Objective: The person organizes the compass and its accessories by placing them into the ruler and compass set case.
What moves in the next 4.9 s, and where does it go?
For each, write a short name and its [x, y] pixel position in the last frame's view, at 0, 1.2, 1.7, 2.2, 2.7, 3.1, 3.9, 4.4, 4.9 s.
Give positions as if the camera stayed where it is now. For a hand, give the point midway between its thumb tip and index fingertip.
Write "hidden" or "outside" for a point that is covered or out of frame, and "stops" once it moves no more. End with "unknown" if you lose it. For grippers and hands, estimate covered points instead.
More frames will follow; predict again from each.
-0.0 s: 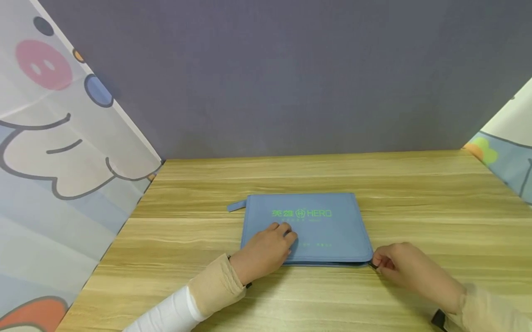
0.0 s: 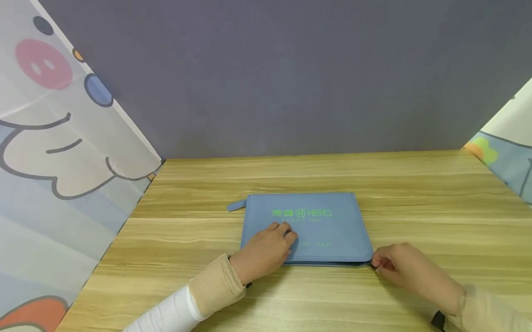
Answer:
blue zippered compass set case: [306, 228] [305, 227] [302, 224] [299, 215] [304, 216] [301, 213] [301, 211] [306, 217] [309, 218]
left hand: [293, 249] [292, 249] [296, 254] [304, 249] [280, 224] [283, 226] [268, 213] [273, 231] [281, 241]
right hand: [382, 277] [351, 282] [357, 266] [359, 230] [358, 227] [355, 213] [351, 206] [347, 203] [344, 195]

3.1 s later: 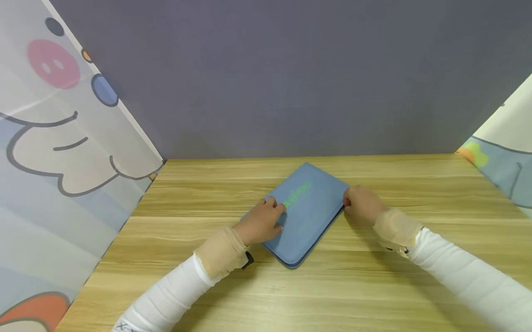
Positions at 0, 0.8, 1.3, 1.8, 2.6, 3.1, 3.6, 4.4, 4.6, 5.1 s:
left hand: [284, 224] [269, 212] [274, 229] [282, 239] [306, 236] stops
right hand: [353, 212] [349, 205] [346, 202] [343, 195] [343, 195] [343, 200] [346, 210] [354, 232] [359, 238] [362, 256]

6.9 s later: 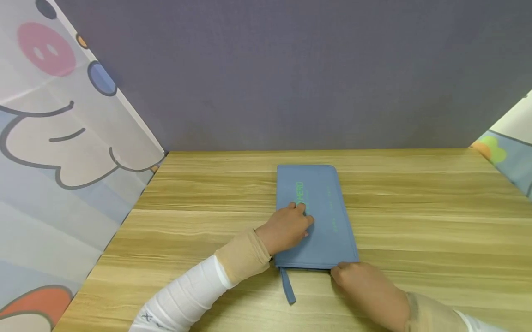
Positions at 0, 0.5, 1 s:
right hand: [347, 289] [324, 287] unknown

